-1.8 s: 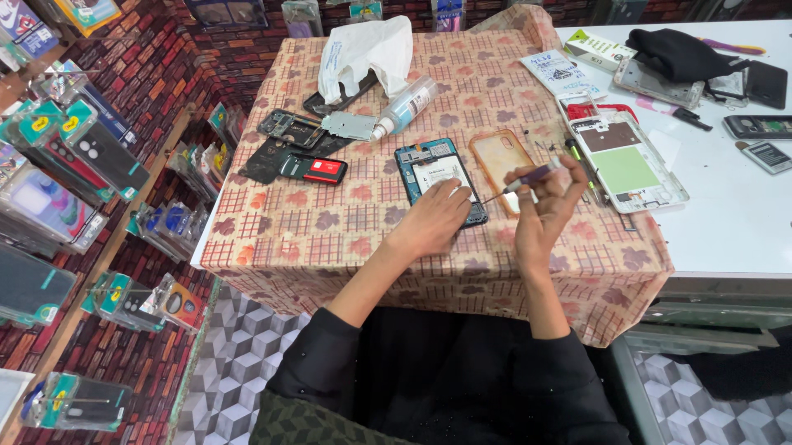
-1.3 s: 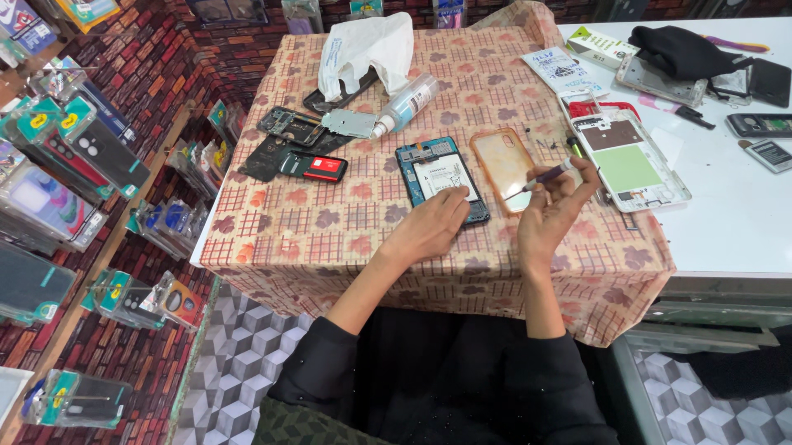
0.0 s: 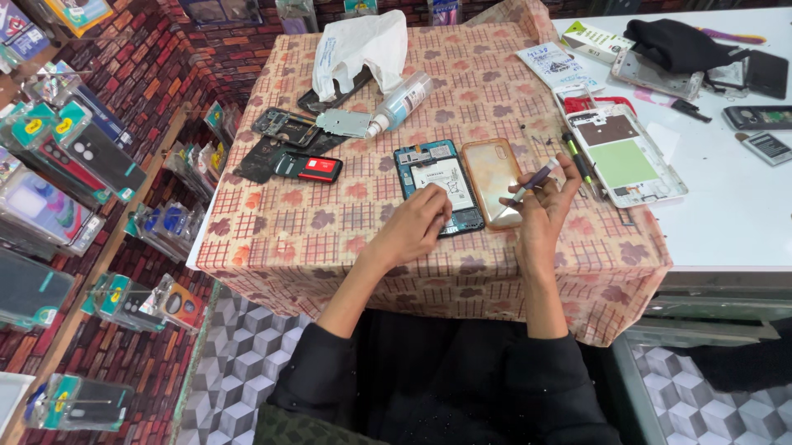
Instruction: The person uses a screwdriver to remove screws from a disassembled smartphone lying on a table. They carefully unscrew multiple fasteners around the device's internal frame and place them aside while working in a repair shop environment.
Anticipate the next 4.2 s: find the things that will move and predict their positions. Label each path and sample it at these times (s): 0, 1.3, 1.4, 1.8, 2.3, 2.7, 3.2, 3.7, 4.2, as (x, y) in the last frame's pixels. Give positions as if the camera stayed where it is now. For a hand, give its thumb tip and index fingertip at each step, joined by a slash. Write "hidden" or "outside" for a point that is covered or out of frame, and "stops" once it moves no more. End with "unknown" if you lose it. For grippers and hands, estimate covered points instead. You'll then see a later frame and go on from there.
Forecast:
purple and white precision screwdriver: (530, 184) (515, 183) (516, 183) (524, 183) (474, 201) (472, 202) (471, 202) (456, 205) (457, 201)
left hand: (439, 220)/(442, 215) (437, 234)/(442, 228) stops
right hand: (524, 191)/(562, 154) (507, 185)/(543, 166) (512, 188)/(548, 163) (518, 186)/(556, 162) (467, 210)/(497, 178) (463, 208)/(492, 178) (462, 210)/(487, 181) (451, 218)/(461, 186) (459, 217)/(467, 183)

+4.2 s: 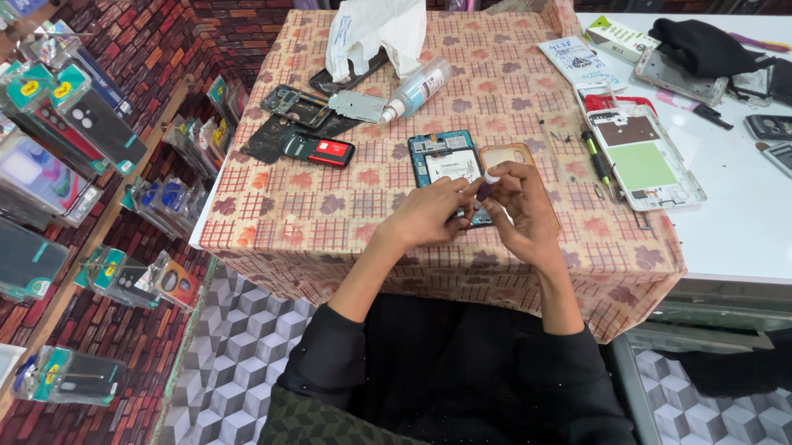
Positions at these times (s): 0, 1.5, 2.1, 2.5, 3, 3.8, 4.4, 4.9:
purple and white precision screwdriver: (483, 192) (593, 189) (587, 189) (589, 189) (588, 192) (587, 193) (592, 196) (593, 198)
left hand: (461, 225)/(469, 211) (460, 225)/(462, 214) (457, 232)/(457, 230) (456, 229)/(454, 223) (451, 229)/(456, 224) (447, 245)/(455, 226) (517, 225)/(514, 218) (503, 213)/(510, 184)
right hand: (482, 208)/(496, 173) (595, 188)/(641, 182) (590, 189)/(635, 181) (589, 190)/(633, 182) (592, 189)/(633, 179) (592, 192)/(632, 178) (597, 196)/(637, 186) (603, 199)/(639, 193)

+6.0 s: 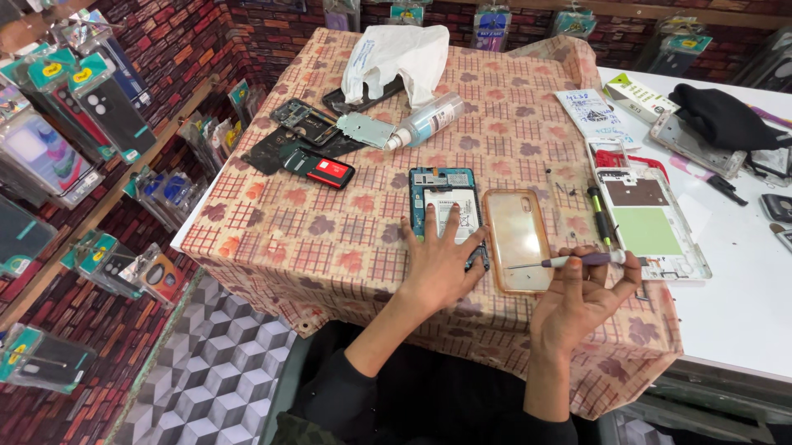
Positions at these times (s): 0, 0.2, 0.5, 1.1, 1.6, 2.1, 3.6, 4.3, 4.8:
purple and white precision screwdriver: (575, 260) (571, 260) (568, 259) (544, 251) (496, 226) (500, 227) (501, 229) (487, 226) (493, 226)
opened blue smartphone with white battery: (445, 219) (442, 220) (390, 218) (414, 245) stops
left hand: (479, 263)/(482, 228) (478, 258)/(480, 229) (407, 225)/(389, 229) (432, 271)/(434, 196) (466, 250)/(473, 233) (468, 250)/(474, 234) (466, 254)/(464, 248) (464, 255)/(463, 245) (464, 257)/(465, 254)
right hand: (575, 260)/(628, 253) (569, 259)/(620, 251) (568, 260)/(617, 250) (537, 254)/(587, 238) (490, 237)/(521, 202) (491, 235)/(524, 203) (491, 237)/(523, 208) (480, 246)/(503, 208) (492, 240)/(510, 207)

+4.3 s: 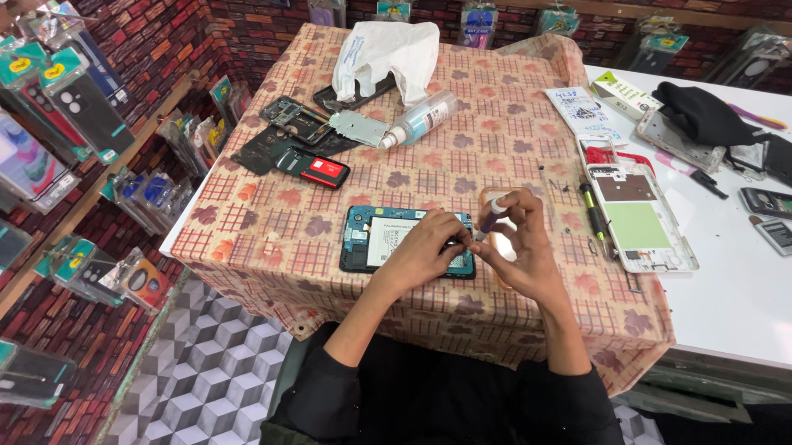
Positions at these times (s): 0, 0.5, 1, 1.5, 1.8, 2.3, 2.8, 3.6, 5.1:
purple and white precision screwdriver: (488, 222) (493, 222) (532, 209) (548, 208) (587, 208) (596, 209) (520, 208) (497, 188) (495, 188)
left hand: (464, 252)/(463, 241) (464, 254)/(464, 250) (456, 256)/(465, 247) (464, 255)/(473, 241) (504, 260)/(513, 247) (518, 254)/(527, 248) (458, 224)/(458, 211) (457, 229)/(456, 219) (468, 226)/(466, 220)
right hand: (480, 242)/(503, 204) (492, 236)/(511, 203) (526, 217)/(568, 188) (544, 212)/(591, 191) (580, 209)/(639, 200) (589, 209)/(652, 207) (512, 207)/(564, 182) (483, 190)/(517, 161) (493, 194)/(512, 161)

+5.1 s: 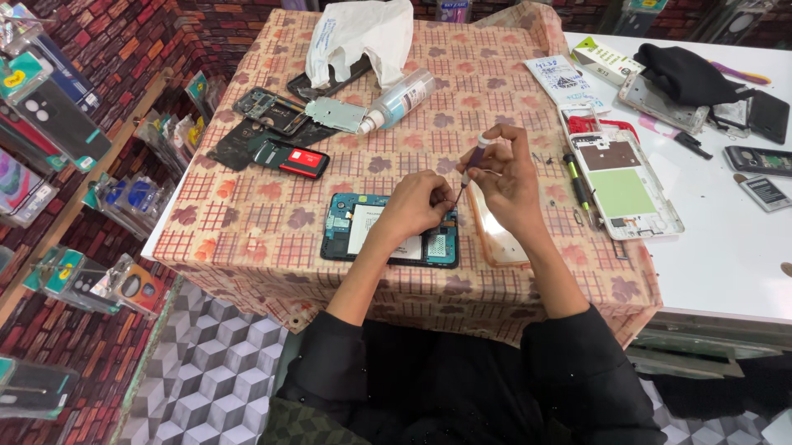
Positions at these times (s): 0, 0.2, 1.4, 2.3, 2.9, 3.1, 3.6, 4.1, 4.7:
purple and white precision screwdriver: (471, 166) (472, 166) (495, 156) (493, 155) (491, 157) (491, 156) (491, 157) (470, 172) (468, 172)
right hand: (470, 172)/(486, 136) (478, 170)/(491, 132) (497, 159)/(515, 127) (494, 161)/(511, 128) (491, 163)/(510, 129) (492, 163)/(510, 128) (490, 162)/(511, 128) (466, 177)/(488, 142) (462, 181)/(482, 146)

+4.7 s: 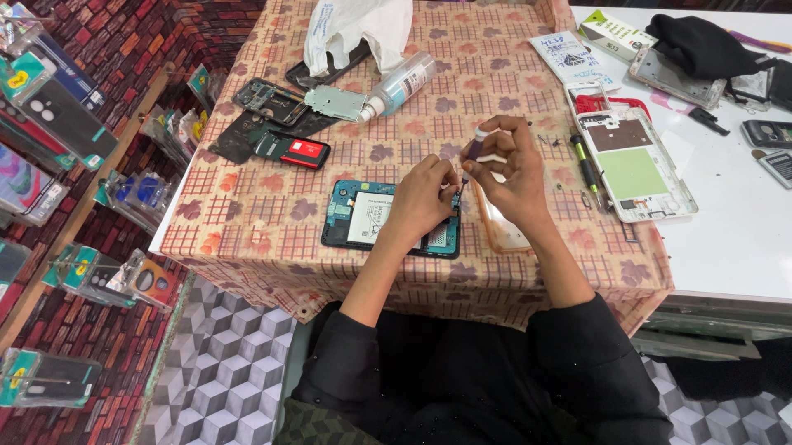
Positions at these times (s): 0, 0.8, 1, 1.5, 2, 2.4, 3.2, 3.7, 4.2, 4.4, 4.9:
purple and white precision screwdriver: (471, 158) (478, 171) (470, 167) (474, 166) (493, 154) (501, 153) (543, 138) (477, 161) stops
left hand: (453, 193)/(450, 184) (456, 195)/(452, 189) (456, 196)/(452, 191) (454, 201)/(450, 197) (453, 203)/(455, 193) (449, 204)/(454, 199) (488, 197)/(492, 189) (452, 189)/(450, 184) stops
right hand: (466, 167)/(486, 130) (466, 168)/(494, 143) (473, 166)/(489, 143) (474, 165)/(487, 144) (500, 143)/(517, 122) (507, 138)/(527, 120) (558, 118)/(587, 99) (480, 152)/(499, 131) stops

